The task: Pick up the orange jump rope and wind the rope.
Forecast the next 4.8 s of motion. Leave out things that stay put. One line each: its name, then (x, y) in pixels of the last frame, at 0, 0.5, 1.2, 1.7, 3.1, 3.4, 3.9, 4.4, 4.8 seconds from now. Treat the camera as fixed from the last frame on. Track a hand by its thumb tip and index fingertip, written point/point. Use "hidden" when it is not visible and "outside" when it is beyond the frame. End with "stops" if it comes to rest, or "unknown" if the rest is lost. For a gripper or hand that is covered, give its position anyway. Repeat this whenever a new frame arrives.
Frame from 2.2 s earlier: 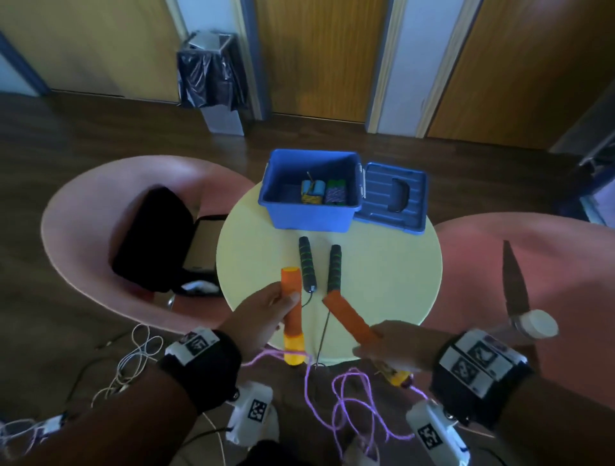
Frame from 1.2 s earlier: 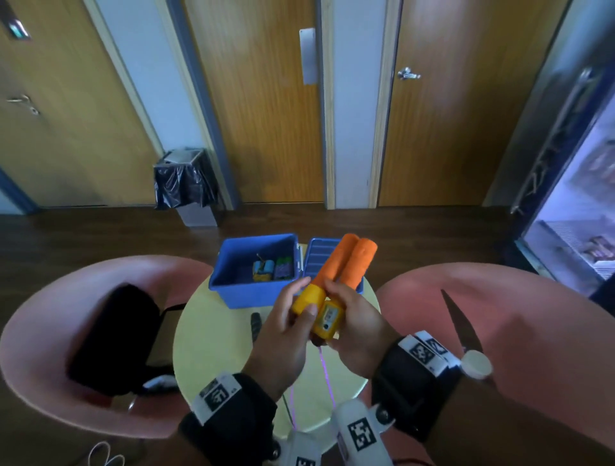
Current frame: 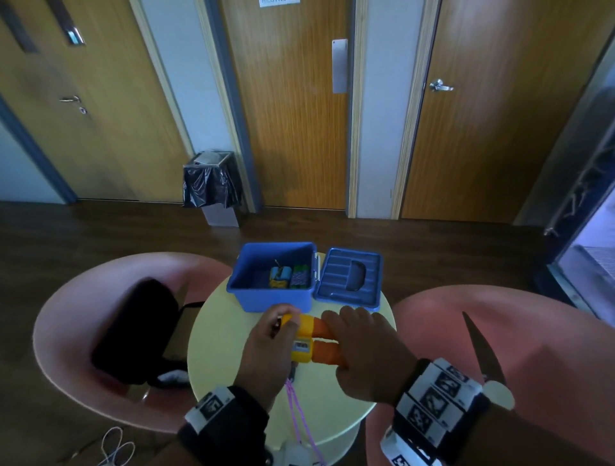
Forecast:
orange jump rope with pink cord: (320, 340) (329, 330) (383, 300) (391, 335) (373, 307) (337, 277) (357, 298) (341, 380) (340, 365)
left hand: (295, 316)/(304, 315) (284, 301)/(304, 295) (337, 343)/(328, 366) (347, 374)/(321, 386) (278, 314)/(274, 325) (341, 344)/(354, 360) (341, 340)/(328, 356) (331, 346)/(322, 341) (325, 327)/(322, 339)
right hand: (344, 365)/(326, 325) (333, 351)/(341, 336) (372, 325)/(379, 325) (405, 346)/(402, 330) (383, 330)/(384, 314) (341, 311)/(341, 282) (372, 306)/(373, 299) (360, 378)/(351, 354) (346, 378)/(343, 353)

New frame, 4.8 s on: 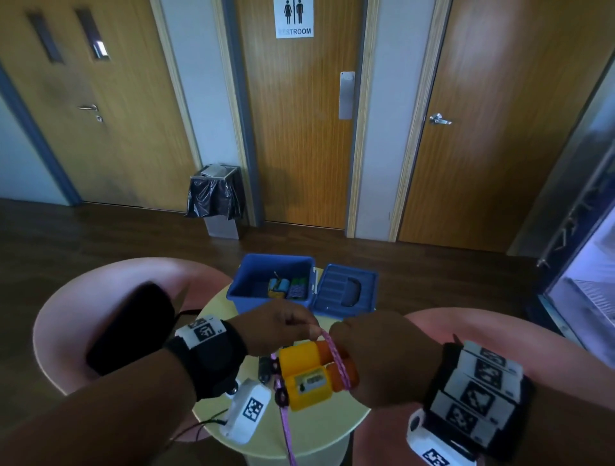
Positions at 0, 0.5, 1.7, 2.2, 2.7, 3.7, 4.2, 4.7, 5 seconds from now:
orange jump rope with pink cord: (333, 365) (325, 314) (338, 331) (337, 367) (342, 355) (325, 284) (352, 279) (340, 356) (344, 358)
left hand: (321, 330)/(318, 341) (322, 314)/(335, 316) (333, 359)/(325, 369) (338, 346)/(333, 348) (340, 332)/(330, 336) (327, 300)/(326, 317) (344, 336)/(345, 359) (331, 329)/(337, 327) (344, 323)/(344, 325)
right hand: (339, 376)/(336, 353) (321, 332)/(330, 311) (353, 339)/(353, 331) (352, 366)/(350, 359) (361, 362)/(356, 339) (325, 296)/(337, 275) (368, 289)/(374, 278) (366, 361)/(363, 344) (371, 358)/(369, 349)

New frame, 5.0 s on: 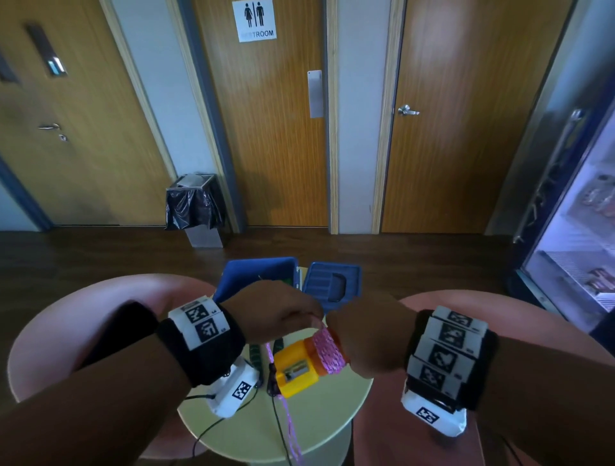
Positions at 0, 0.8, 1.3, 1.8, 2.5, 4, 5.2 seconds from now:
orange jump rope with pink cord: (326, 353) (314, 279) (305, 272) (300, 275) (312, 363) (274, 287) (303, 371)
left hand: (322, 318)/(323, 319) (321, 284)/(323, 293) (303, 295)/(312, 311) (300, 305)/(309, 325) (303, 335)/(309, 332) (284, 305)/(286, 314) (300, 341)/(298, 346)
right hand: (352, 349)/(350, 341) (313, 290)/(322, 271) (303, 284)/(321, 262) (320, 301)/(321, 280) (345, 355)/(333, 342) (289, 311)/(287, 241) (343, 365)/(297, 320)

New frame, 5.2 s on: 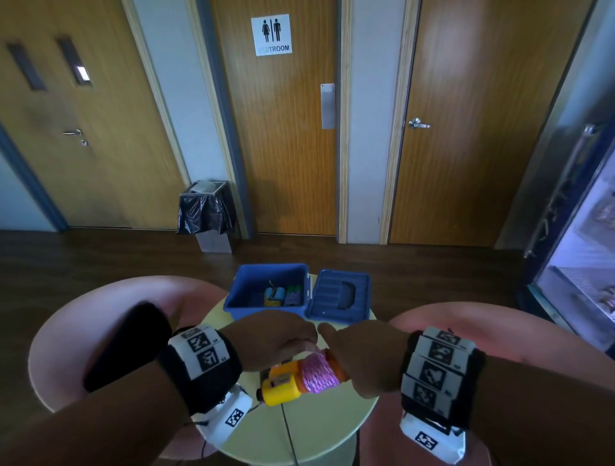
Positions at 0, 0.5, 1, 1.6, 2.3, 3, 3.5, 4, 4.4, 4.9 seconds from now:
orange jump rope with pink cord: (317, 372) (315, 342) (308, 332) (296, 306) (296, 298) (297, 291) (311, 295) (309, 365) (323, 351) (317, 328)
left hand: (315, 342)/(313, 348) (318, 307)/(318, 316) (316, 276)/(322, 286) (302, 339)/(297, 335) (317, 328)/(328, 330) (320, 321)/(327, 322) (308, 341)/(315, 363) (310, 343)/(319, 342) (323, 317)/(324, 321) (327, 291)/(333, 304)
right hand: (357, 368)/(312, 322) (335, 351)/(309, 273) (333, 349)/(297, 267) (315, 322)/(305, 250) (302, 327)/(305, 280) (311, 319)/(326, 297) (331, 320)/(340, 299) (348, 356)/(337, 347) (359, 341)/(340, 332) (341, 334)/(327, 310)

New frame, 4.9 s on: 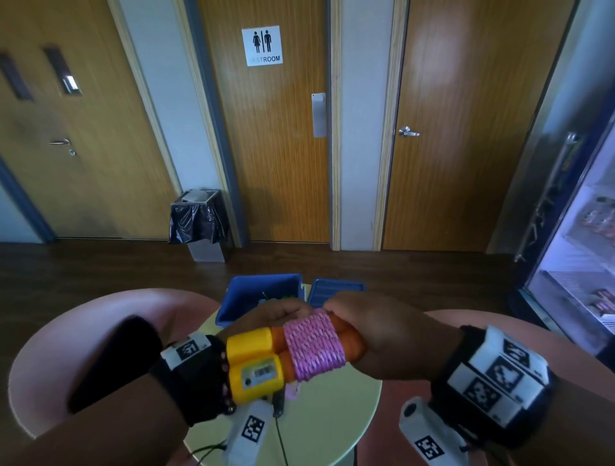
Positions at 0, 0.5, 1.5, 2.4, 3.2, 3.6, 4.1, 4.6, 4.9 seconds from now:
orange jump rope with pink cord: (310, 347) (290, 305) (252, 316) (210, 287) (306, 276) (328, 278) (320, 274) (267, 266) (237, 257)
left hand: (320, 308)/(327, 321) (323, 321)/(322, 316) (247, 330)/(247, 343) (221, 265)/(211, 270) (289, 256)/(292, 267) (302, 260)/(301, 273) (300, 244)/(316, 249) (257, 238)/(254, 257) (223, 226)/(214, 252)
right hand: (335, 353)/(321, 328) (308, 330)/(307, 276) (281, 321)/(277, 303) (238, 281)/(233, 258) (310, 262)/(305, 260) (332, 265)/(322, 272) (311, 251)/(303, 274) (262, 245)/(255, 267) (236, 236)/(222, 267)

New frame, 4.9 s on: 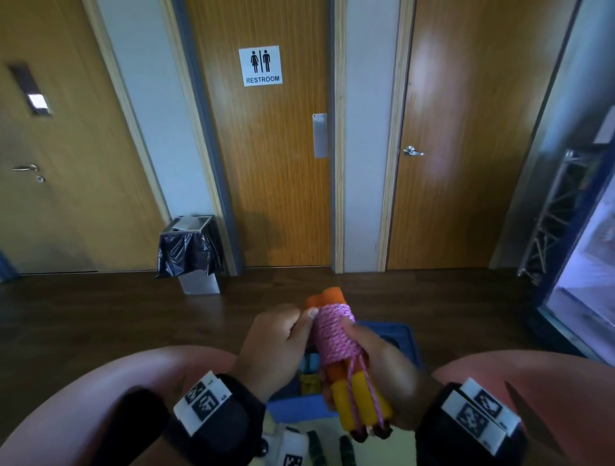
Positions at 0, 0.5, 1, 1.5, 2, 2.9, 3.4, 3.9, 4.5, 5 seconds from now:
orange jump rope with pink cord: (340, 350) (306, 365) (279, 367) (282, 341) (292, 328) (296, 331) (314, 335) (366, 338) (393, 382) (324, 394)
left hand: (314, 305)/(300, 340) (283, 324)/(289, 321) (256, 328)/(256, 330) (258, 311)/(272, 318) (272, 318)/(289, 317) (279, 324)/(287, 333) (314, 324)/(320, 334) (355, 335)/(359, 362) (367, 333)/(369, 355) (300, 350)/(302, 370)
right hand: (339, 320)/(312, 362) (300, 333)/(287, 368) (268, 338)/(262, 367) (265, 320)/(269, 327) (274, 328)/(293, 328) (278, 335)/(309, 331) (307, 339)/(314, 341) (350, 326)/(365, 361) (414, 404)/(393, 405) (330, 397)/(326, 402)

